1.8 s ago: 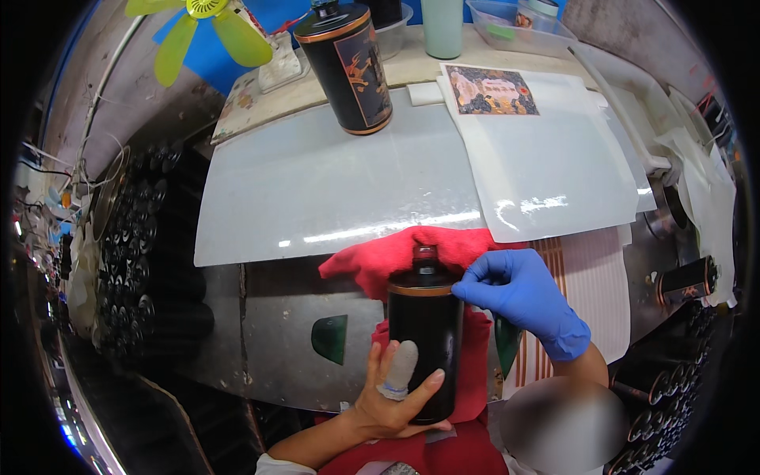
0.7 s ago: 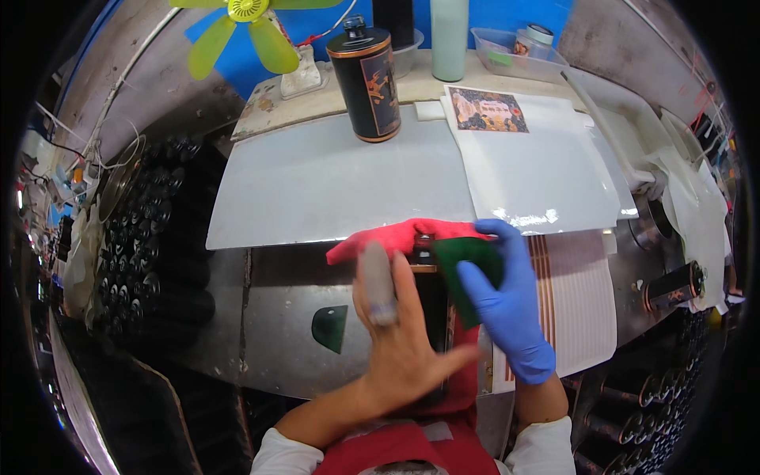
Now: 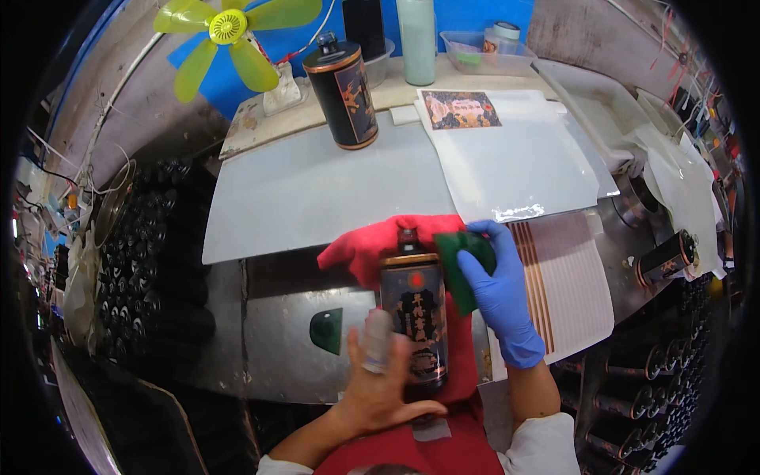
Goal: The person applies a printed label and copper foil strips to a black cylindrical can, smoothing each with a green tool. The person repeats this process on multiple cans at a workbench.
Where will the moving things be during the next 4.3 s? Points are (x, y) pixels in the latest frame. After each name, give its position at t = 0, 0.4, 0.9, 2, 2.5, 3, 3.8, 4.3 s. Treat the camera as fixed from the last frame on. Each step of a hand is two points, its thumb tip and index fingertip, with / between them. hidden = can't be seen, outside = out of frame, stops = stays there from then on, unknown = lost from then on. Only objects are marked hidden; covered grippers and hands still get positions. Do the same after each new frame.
green scraper: (463, 267) (462, 278) (460, 275) (551, 370) (556, 398) (567, 428) (554, 398) (553, 380)
copper foil strip: hidden hidden hidden (542, 290) (550, 319) (536, 360) (461, 383) (466, 370)
left hand: (441, 408)/(404, 334) (416, 390)/(372, 324) (429, 398)/(400, 338) (426, 375)/(393, 324) (418, 376)/(386, 326) (437, 418)/(412, 363) (393, 400)/(388, 399) (399, 387)/(393, 387)
right hand: (459, 255)/(468, 230) (465, 266)/(473, 244) (458, 260)/(466, 240) (562, 333)/(568, 348) (557, 373)/(556, 362) (565, 380)/(549, 379) (533, 368)/(535, 368) (532, 349)/(535, 352)

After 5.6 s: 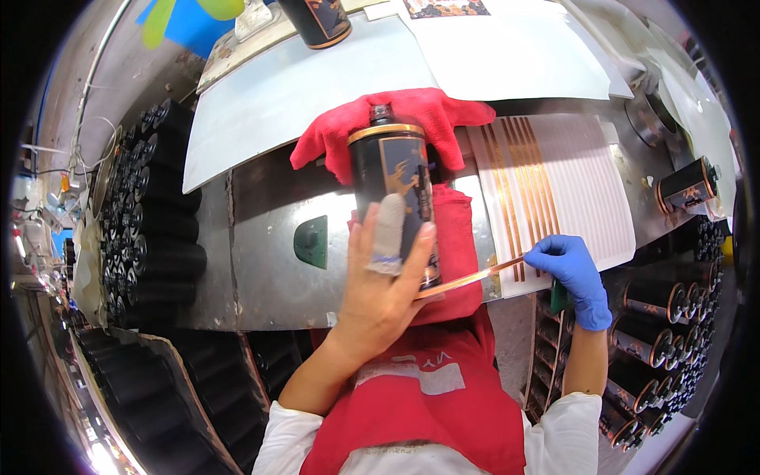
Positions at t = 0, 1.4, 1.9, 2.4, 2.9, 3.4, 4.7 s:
green scraper: (558, 296) (496, 329) (481, 331) (500, 327) (485, 332) (484, 332) (456, 310)
copper foil strip: (468, 278) (419, 299) (401, 304) (402, 299) (396, 298) (394, 298) (404, 300)
left hand: (436, 296)/(425, 231) (427, 310)/(385, 224) (419, 310)/(360, 226) (402, 310)/(345, 219) (419, 294)/(363, 211) (415, 288)/(358, 204) (413, 295)/(387, 216)
right hand: (528, 260)/(531, 263) (448, 290)/(450, 289) (432, 295)/(442, 294) (456, 281)/(460, 280) (439, 285)/(443, 286) (438, 286)/(442, 288) (451, 300)/(459, 274)

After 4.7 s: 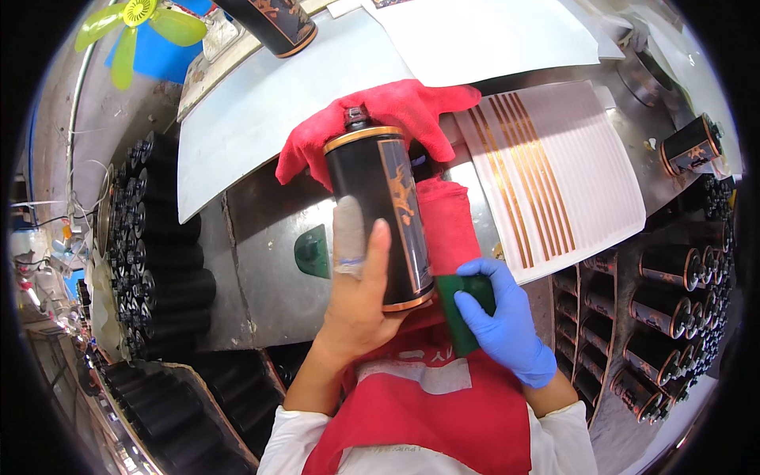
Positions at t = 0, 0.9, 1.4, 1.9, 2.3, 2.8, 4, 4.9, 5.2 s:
black cylindrical can: (380, 214) (377, 214) (371, 215) (376, 216) (377, 215) (378, 212) (623, 449) hidden hidden
black cylindrical can: hidden hidden hidden hidden hidden hidden hidden (152, 275) (171, 288)
green scraper: (463, 308) (465, 311) (458, 303) (460, 303) (459, 301) (501, 238) (615, 461) (657, 283) (643, 187)
left hand: (418, 296)/(378, 222) (406, 294)/(362, 237) (397, 297)/(339, 241) (410, 295)/(346, 233) (407, 327)/(344, 291) (442, 300)/(452, 281) (351, 307)/(364, 298) (153, 266)/(132, 273) (155, 282)/(151, 286)
right hand: (457, 298)/(462, 270) (466, 299)/(470, 270) (457, 291)/(461, 267) (457, 288)/(460, 266) (461, 287)/(465, 262) (497, 206)/(496, 198) (642, 445)/(638, 446) (698, 296)/(689, 312) (620, 109)/(631, 136)

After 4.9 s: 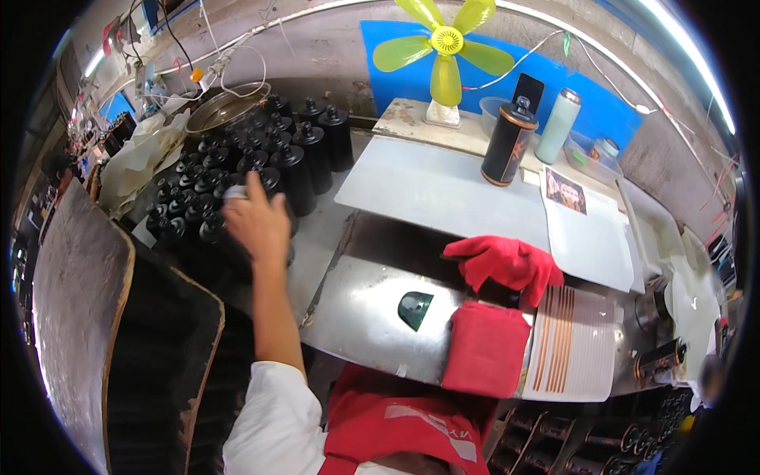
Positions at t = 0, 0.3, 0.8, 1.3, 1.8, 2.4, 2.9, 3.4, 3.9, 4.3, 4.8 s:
black cylindrical can: (273, 204) (284, 232) (480, 299) (516, 304) (505, 312) (508, 308) stops
green scraper: (612, 415) (621, 359) (578, 257) (593, 304) (599, 327) (595, 326) (593, 315) (587, 349) (566, 349) (548, 348) (540, 332)
printed label: (565, 191) (565, 191) (564, 198) (589, 259) (587, 271) (589, 272) (585, 273) (585, 298) (519, 361) (506, 329) (503, 320)
left hand: (281, 199)/(257, 183) (276, 213)/(266, 211) (451, 295)/(442, 274) (515, 261)/(515, 237) (504, 334)/(485, 279) (507, 325)/(488, 278) (509, 320)/(486, 274) (499, 321)/(481, 267) (493, 352)/(496, 342) (494, 299)/(493, 292) (493, 280)/(493, 279)
right hand: (637, 433)/(626, 445) (627, 314)/(626, 331) (581, 231)/(575, 218) (603, 277)/(600, 257) (617, 285)/(604, 291) (612, 289)/(609, 297) (605, 279)/(602, 284) (594, 314)/(599, 302) (549, 360)/(549, 351) (542, 306)/(540, 306) (535, 291)/(533, 295)

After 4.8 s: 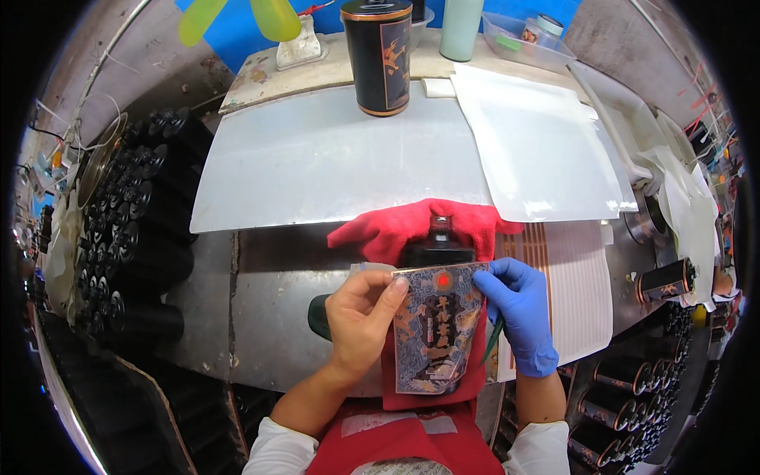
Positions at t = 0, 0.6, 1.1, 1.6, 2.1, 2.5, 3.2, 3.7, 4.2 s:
black cylindrical can: (437, 297) (437, 297) (437, 297) (437, 297) (437, 297) (435, 308) stops
green scraper: (494, 335) (495, 345) (489, 416) (490, 415) (487, 409) (483, 393) (496, 351) (493, 333) (490, 326)
printed label: (436, 328) (439, 325) (441, 313) (439, 315) (437, 312) (435, 310) (437, 322) stops
left hand: (401, 286)/(401, 282) (401, 290)/(401, 287) (403, 368)/(398, 369) (398, 366)/(395, 366) (394, 363)/(393, 356) (403, 350)/(394, 300) (408, 271)/(417, 260) (391, 265)/(409, 260) (390, 246)/(409, 259)
right hand: (477, 275)/(478, 278) (480, 286)/(480, 285) (465, 368)/(472, 373) (468, 371)/(474, 374) (464, 366)/(465, 367) (461, 348)/(460, 320) (473, 297)/(475, 284) (467, 274)/(468, 276) (468, 259)/(454, 271)

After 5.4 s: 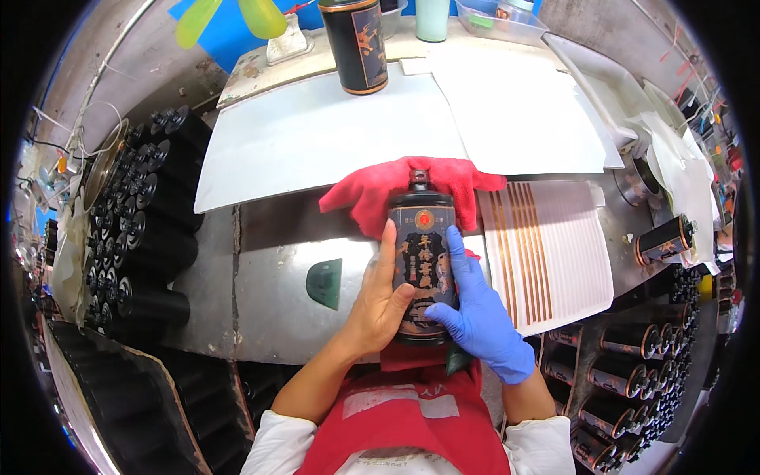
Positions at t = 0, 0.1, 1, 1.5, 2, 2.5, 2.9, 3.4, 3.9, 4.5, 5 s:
black cylindrical can: (423, 261) (423, 259) (422, 262) (422, 262) (422, 262) (422, 262) (422, 262) (422, 262) (422, 262) (422, 262) (404, 263)
green scraper: (457, 357) (461, 353) (497, 302) (433, 190) (468, 341) (462, 244) (475, 257) (474, 277) (472, 287) (468, 274) (449, 350)
green scraper: (324, 283) (324, 283) (324, 283) (330, 279) (328, 303) (388, 239) (376, 253) (378, 278) (382, 304) (328, 295) (341, 300)
printed label: (424, 268) (425, 268) (424, 268) (423, 270) (423, 270) (423, 270) (423, 270) (423, 270) (423, 270) (423, 270) (401, 269)
left hand: (410, 284)/(386, 227) (410, 287)/(383, 226) (422, 300)/(392, 228) (339, 295)/(312, 267) (316, 290)/(315, 273) (391, 219)/(374, 209) (373, 230)/(361, 224) (377, 262)/(365, 255) (383, 288)/(368, 276) (325, 285)/(314, 276) (380, 330)/(372, 304)
right hand: (420, 313)/(456, 230) (429, 313)/(467, 230) (518, 272)/(496, 265) (438, 207)/(433, 177) (458, 351)/(465, 335) (465, 228)/(471, 206) (481, 237)/(482, 222) (474, 261)/(479, 245) (473, 275)/(482, 255) (470, 280)/(482, 269) (455, 354)/(459, 339)

